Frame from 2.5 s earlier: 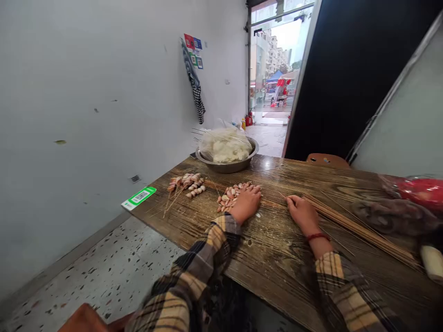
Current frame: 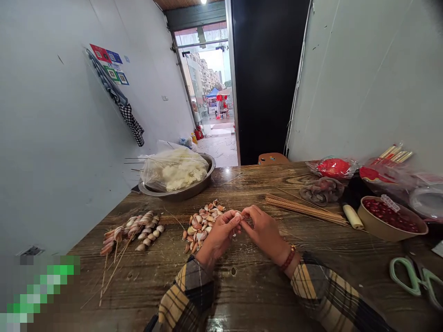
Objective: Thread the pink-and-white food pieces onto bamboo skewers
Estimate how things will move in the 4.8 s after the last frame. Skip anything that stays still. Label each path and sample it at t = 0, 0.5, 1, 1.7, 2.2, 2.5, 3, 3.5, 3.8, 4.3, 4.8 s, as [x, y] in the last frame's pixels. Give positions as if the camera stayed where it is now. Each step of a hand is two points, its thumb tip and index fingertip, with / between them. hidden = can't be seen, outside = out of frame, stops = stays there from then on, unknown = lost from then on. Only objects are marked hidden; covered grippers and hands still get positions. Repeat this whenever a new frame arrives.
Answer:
pink-and-white garlic clove: [238, 215] [237, 215] [234, 211] [230, 211] [231, 208] stops
left hand: [242, 218]/[243, 221] [237, 215]/[239, 217] [236, 211]/[239, 208] [230, 208]/[236, 208] stops
right hand: [242, 220]/[242, 219] [241, 220]/[241, 217] [246, 217]/[238, 216] [245, 222]/[234, 215] [245, 222]/[233, 212] [247, 221]/[236, 211] [246, 221]/[236, 212] [246, 222]/[234, 211] [245, 222]/[233, 211] stops

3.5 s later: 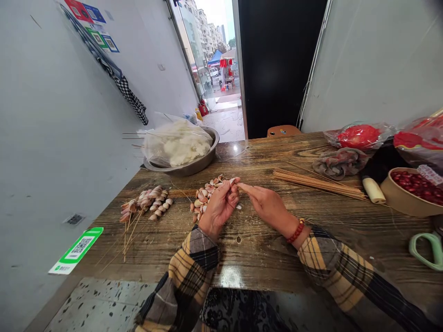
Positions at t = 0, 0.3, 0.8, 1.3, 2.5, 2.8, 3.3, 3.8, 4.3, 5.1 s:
thin bamboo skewer: [238, 184] [236, 183] [236, 182] [236, 183] [239, 184] [239, 185] [239, 188] [241, 190] [242, 190] [247, 191]
pink-and-white garlic clove: [233, 182] [233, 182] [232, 182] [232, 181] [234, 182] [234, 181] [227, 182] [228, 184] [228, 184] [243, 190]
left hand: [231, 182]/[238, 180] [233, 182]/[239, 180] [232, 182]/[238, 179] [231, 182]/[237, 179] [238, 184]/[241, 178] [234, 182]/[242, 178] [227, 180]/[235, 183] [231, 182]/[238, 184] [233, 183]/[242, 190] [244, 190]/[254, 198]
right hand: [250, 195]/[237, 185] [249, 196]/[236, 185] [248, 196]/[234, 184] [249, 197]/[233, 184] [249, 194]/[237, 185] [248, 193]/[238, 188] [248, 193]/[241, 192] [248, 195]/[241, 194] [247, 195]/[240, 194] [247, 196]/[242, 197]

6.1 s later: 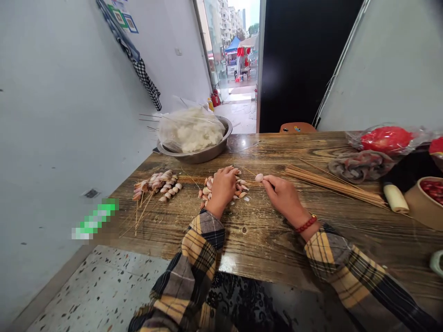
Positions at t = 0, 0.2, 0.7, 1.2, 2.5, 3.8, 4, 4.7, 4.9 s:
thin bamboo skewer: [253, 174] [254, 175] [254, 175] [257, 170] [274, 158] [258, 168] [263, 163] [251, 173] [252, 173]
pink-and-white garlic clove: [260, 177] [259, 177] [260, 177] [263, 173] [277, 160] [263, 171] [267, 167] [257, 176] [257, 176]
pink-and-white garlic clove: hidden hidden hidden [243, 165] [261, 175] [260, 178] [261, 178] [236, 162] [236, 162]
left hand: [236, 177]/[240, 172] [240, 178]/[242, 174] [243, 175]/[242, 178] [244, 166]/[247, 168] [263, 177]/[260, 177] [262, 178]/[265, 183] [261, 178]/[264, 180] [237, 164]/[238, 163] [236, 164]/[238, 163]
right hand: [263, 182]/[259, 184] [263, 181]/[259, 185] [264, 181]/[260, 185] [266, 177]/[260, 178] [274, 169]/[271, 174] [263, 179]/[259, 181] [268, 174]/[263, 173] [263, 183]/[256, 180] [263, 183]/[256, 181]

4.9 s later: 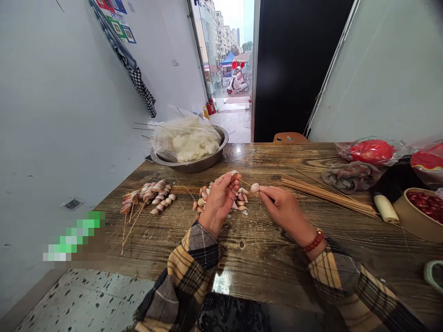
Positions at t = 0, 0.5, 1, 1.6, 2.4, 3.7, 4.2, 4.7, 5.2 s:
thin bamboo skewer: [249, 184] [249, 184] [249, 185] [248, 184] [247, 185] [255, 189] [255, 189] [256, 190] [259, 188]
pink-and-white garlic clove: [233, 172] [235, 172] [235, 173] [236, 173] [237, 174] [248, 179] [248, 180] [248, 180] [252, 181]
left hand: [233, 175]/[235, 174] [233, 175]/[234, 175] [235, 174]/[235, 174] [238, 176]/[237, 174] [237, 174]/[242, 176] [255, 185]/[253, 181] [256, 186]/[253, 181] [247, 177]/[253, 179] [251, 178]/[258, 182]

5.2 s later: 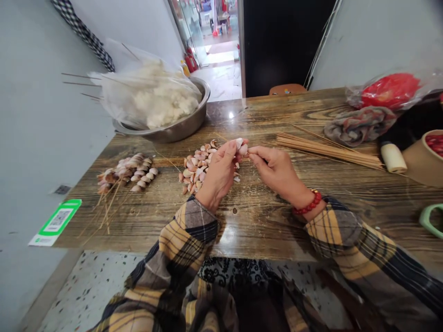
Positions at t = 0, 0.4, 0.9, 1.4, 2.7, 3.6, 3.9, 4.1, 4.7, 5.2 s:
thin bamboo skewer: [248, 150] [248, 134] [243, 138] [242, 139] [231, 150] [227, 150] [243, 152] [243, 153] [239, 157] [247, 144]
pink-and-white garlic clove: [244, 149] [254, 141] [251, 146] [250, 147] [242, 156] [240, 156] [241, 153] [240, 155] [236, 156] [242, 139]
pink-and-white garlic clove: [239, 143] [250, 136] [246, 140] [245, 141] [237, 152] [234, 152] [233, 153] [233, 153] [231, 154] [239, 137]
pink-and-white garlic clove: hidden hidden hidden hidden hidden [211, 149] [235, 148] [234, 150] [230, 158] [226, 147]
left hand: [237, 139]/[247, 144] [216, 136]/[222, 139] [219, 162]/[221, 159] [223, 161]/[226, 158] [222, 148]/[227, 142] [216, 145]/[217, 148] [238, 153]/[236, 160] [244, 154]/[239, 164] [239, 153]/[241, 162] [226, 147]/[231, 149]
right hand: [250, 157]/[241, 160] [260, 148]/[252, 152] [258, 152]/[250, 155] [256, 153]/[249, 156] [249, 162]/[242, 164] [247, 161]/[241, 163] [245, 162]/[240, 156] [243, 164]/[237, 158] [239, 167]/[242, 166] [253, 151]/[245, 152]

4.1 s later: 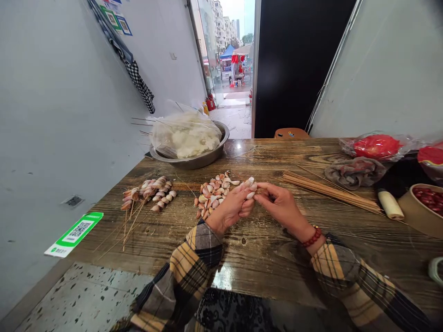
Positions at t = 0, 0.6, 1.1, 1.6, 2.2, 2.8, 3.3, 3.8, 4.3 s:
thin bamboo skewer: [256, 185] [253, 189] [260, 179] [243, 181] stops
pink-and-white garlic clove: [253, 187] [250, 188] [257, 174] [251, 188] stops
pink-and-white garlic clove: [247, 184] [246, 185] [254, 172] [248, 184] stops
pink-and-white garlic clove: [249, 183] [245, 189] [243, 179] [231, 172] [229, 172] [230, 172] [231, 172] [232, 174] [234, 175]
left hand: [258, 187]/[252, 194] [254, 185]/[254, 193] [244, 179]/[246, 181] [230, 174]/[231, 174] [229, 173]/[229, 174] [231, 174]/[231, 174] [231, 172]/[236, 174] [232, 173]/[238, 175] [235, 174]/[240, 178]
right hand: [256, 195]/[251, 189] [253, 198]/[255, 197] [265, 185]/[258, 184] [258, 193]/[251, 192] stops

